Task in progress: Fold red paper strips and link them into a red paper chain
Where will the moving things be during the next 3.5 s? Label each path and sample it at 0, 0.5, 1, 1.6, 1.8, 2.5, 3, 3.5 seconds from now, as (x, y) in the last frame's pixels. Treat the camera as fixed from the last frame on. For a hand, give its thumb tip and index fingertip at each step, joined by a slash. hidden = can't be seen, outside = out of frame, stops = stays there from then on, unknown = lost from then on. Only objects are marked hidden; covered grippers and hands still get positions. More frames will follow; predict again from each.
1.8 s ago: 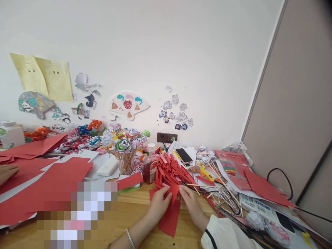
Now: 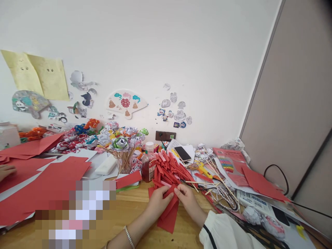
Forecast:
red paper strip: (169, 205) (168, 207) (169, 211) (170, 216) (170, 217) (173, 220) (174, 223) (176, 225)
left hand: (173, 194)/(172, 198) (174, 189)/(171, 195) (172, 187)/(172, 195) (173, 193)/(170, 198) (173, 192)/(171, 198) (174, 198)/(170, 201) (176, 200)/(171, 203) (176, 204)/(172, 205)
right hand: (175, 188)/(180, 196) (174, 190)/(177, 198) (175, 196)/(181, 202) (175, 198)/(180, 204) (175, 198)/(178, 204) (174, 200)/(182, 204) (174, 202)/(182, 206) (174, 205)/(182, 208)

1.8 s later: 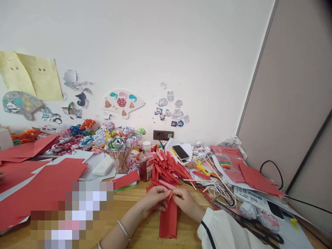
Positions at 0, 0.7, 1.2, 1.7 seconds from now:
red paper strip: (169, 215) (171, 218) (172, 221) (174, 223)
left hand: (171, 191)/(169, 197) (172, 196)/(169, 199) (173, 198)/(169, 202) (174, 202)/(170, 204)
right hand: (173, 196)/(176, 203) (173, 198)/(180, 202) (172, 201)/(180, 204) (172, 203)/(180, 207)

